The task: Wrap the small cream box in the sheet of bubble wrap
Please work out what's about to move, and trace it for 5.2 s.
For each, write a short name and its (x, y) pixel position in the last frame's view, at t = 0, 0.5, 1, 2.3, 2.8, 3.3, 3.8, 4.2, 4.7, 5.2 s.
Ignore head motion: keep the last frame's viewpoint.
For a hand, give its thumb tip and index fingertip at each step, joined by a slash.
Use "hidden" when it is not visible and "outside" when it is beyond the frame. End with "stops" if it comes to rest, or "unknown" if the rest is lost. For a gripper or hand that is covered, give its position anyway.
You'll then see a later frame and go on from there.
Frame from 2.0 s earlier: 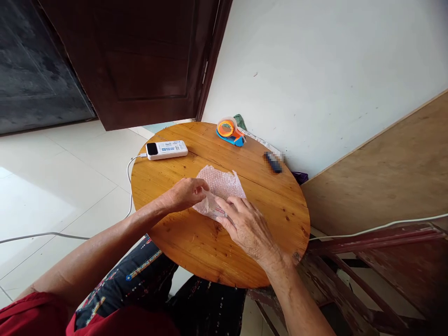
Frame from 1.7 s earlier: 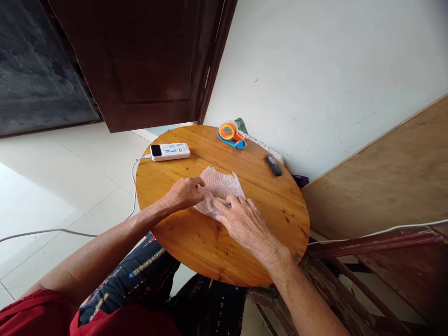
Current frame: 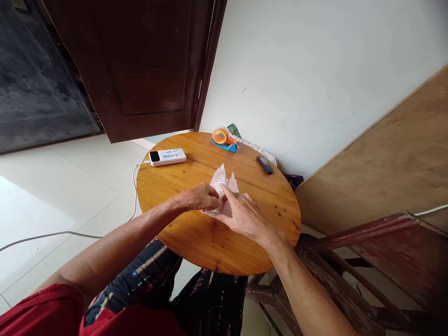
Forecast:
sheet of bubble wrap: (223, 191) (227, 200) (226, 199) (223, 198) (222, 199) (222, 198) (222, 198) (222, 197) stops
left hand: (215, 205)/(219, 208) (217, 206)/(220, 204) (219, 208)/(218, 206) (217, 209)/(224, 191) (217, 211)/(228, 191) (218, 212)/(225, 205) (219, 212)/(226, 207) (219, 213)/(226, 207) (218, 212)/(227, 203) (215, 207)/(211, 196)
right hand: (216, 211)/(218, 187) (237, 212)/(245, 201) (234, 207)/(237, 196) (236, 202)/(236, 191) (229, 199)/(227, 187) (240, 191)/(239, 186) (237, 184)/(229, 186) (235, 189)/(237, 187) (225, 180)/(228, 183) (226, 183)/(229, 185)

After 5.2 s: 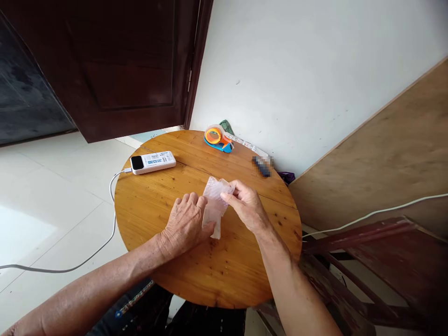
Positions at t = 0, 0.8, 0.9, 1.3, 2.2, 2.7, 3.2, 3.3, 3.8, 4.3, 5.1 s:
sheet of bubble wrap: (215, 206) (210, 230) (210, 230) (213, 215) (213, 209) stops
small cream box: hidden (210, 232) (209, 232) (211, 224) (213, 213) stops
left hand: (209, 220)/(204, 207) (201, 231)/(213, 214) (203, 228)/(214, 214) (213, 213)/(207, 216) (214, 211)/(209, 183) (216, 210)/(212, 183) (216, 209)/(214, 182) (215, 209)/(214, 183) (215, 206)/(216, 189) (210, 204)/(213, 205) (209, 205)/(214, 206)
right hand: (222, 194)/(225, 196) (220, 240)/(211, 234) (222, 239)/(209, 232) (217, 209)/(215, 202) (216, 201)/(218, 189) (217, 191)/(218, 190) (220, 193)/(221, 196) (219, 195)/(220, 197) (219, 203)/(213, 205) (221, 209)/(212, 206) (226, 204)/(220, 205)

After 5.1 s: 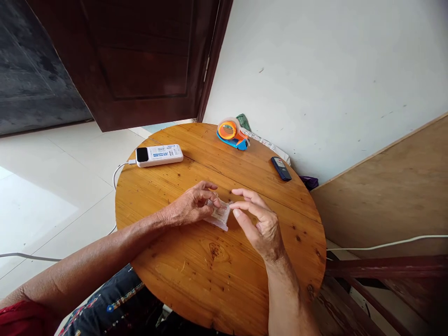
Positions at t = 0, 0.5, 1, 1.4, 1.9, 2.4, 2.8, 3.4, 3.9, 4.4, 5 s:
sheet of bubble wrap: (218, 215) (217, 216) (217, 214) (216, 212) (216, 211) (223, 214) (221, 221) (225, 222) (229, 211) (219, 216) (215, 215)
small cream box: (218, 216) (217, 217) (217, 214) (217, 212) (217, 213) (221, 218) (219, 229) (225, 233) (222, 227) stops
left hand: (214, 208)/(220, 210) (212, 208)/(220, 208) (209, 208)/(222, 209) (206, 200)/(215, 196) (214, 214)/(217, 185) (216, 227)/(227, 188) (219, 224)/(230, 209) (213, 211)/(230, 196) (210, 190)/(213, 181) (220, 205)/(215, 185) (204, 199)/(216, 199)
right hand: (234, 209)/(227, 210) (229, 210)/(226, 217) (230, 208)/(224, 209) (237, 206)/(233, 206) (225, 211)/(221, 212) (253, 196)/(247, 197) (259, 189)/(253, 195) (227, 200)/(226, 205) (255, 191)/(253, 202) (243, 194)/(245, 192) (219, 208)/(217, 199)

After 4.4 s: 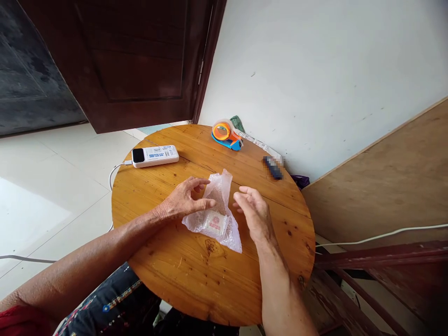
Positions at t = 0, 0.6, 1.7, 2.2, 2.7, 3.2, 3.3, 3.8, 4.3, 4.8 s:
sheet of bubble wrap: (214, 213) (210, 212) (220, 202) (210, 209) (200, 211) (207, 213) (207, 214) (209, 212) (214, 212) (208, 210)
small cream box: (216, 223) (216, 223) (216, 223) (216, 223) (213, 211) (268, 221) (268, 222) stops
left hand: (215, 202)/(210, 184) (200, 198)/(211, 197) (211, 200)/(213, 198) (208, 262)/(203, 270) (211, 255)/(216, 252) (218, 271)/(215, 250) (218, 270)/(215, 250) (218, 274)/(221, 250) (212, 232)/(213, 202) (225, 261)/(231, 226)
right hand: (236, 192)/(238, 190) (214, 205)/(212, 197) (236, 201)/(232, 196) (236, 201)/(234, 194) (212, 217)/(216, 200) (265, 222)/(273, 212) (269, 224)/(281, 210) (228, 213)/(216, 201) (228, 213)/(227, 200) (236, 212)/(227, 199)

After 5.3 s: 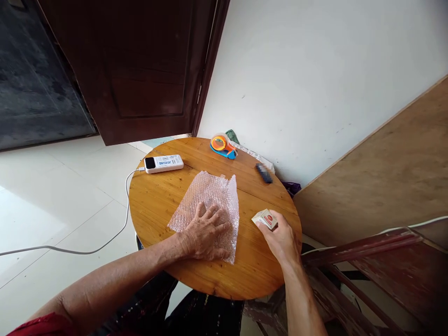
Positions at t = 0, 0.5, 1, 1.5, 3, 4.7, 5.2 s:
sheet of bubble wrap: (208, 211) (209, 211) (209, 211) (210, 212) (210, 211) (212, 204) (214, 203)
small cream box: (265, 220) (228, 201) (215, 205) stops
left hand: (230, 257)/(231, 225) (230, 258)/(232, 225) (203, 235)/(206, 202) (203, 234)/(207, 201) (201, 228)/(206, 200) (198, 220)/(201, 222) (205, 217)/(207, 218)
right hand: (260, 219)/(266, 210) (224, 199)/(226, 193) (213, 213)/(215, 196) (215, 216)/(215, 200) (217, 216)/(217, 196) (211, 213)/(212, 197) (213, 214)/(213, 203)

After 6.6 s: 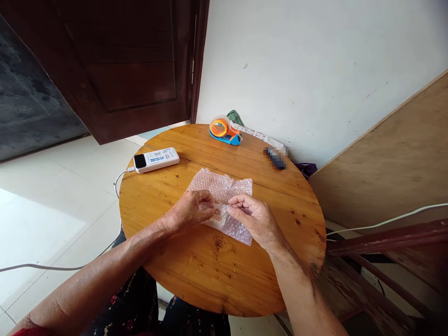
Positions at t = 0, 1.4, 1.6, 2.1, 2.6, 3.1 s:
sheet of bubble wrap: (222, 203) (214, 197) (214, 200) (214, 200) (209, 196) (208, 193)
small cream box: (217, 214) (217, 212) (219, 213) (217, 213) (212, 209) (209, 208)
left hand: (216, 211)/(215, 210) (212, 207)/(217, 202) (211, 208)/(217, 202) (213, 209)/(217, 203) (192, 200)/(195, 198) (191, 205)/(189, 198)
right hand: (227, 208)/(228, 206) (222, 222)/(221, 209) (233, 215)/(234, 209) (240, 210)/(235, 216) (218, 221)/(211, 211) (213, 217)/(212, 212)

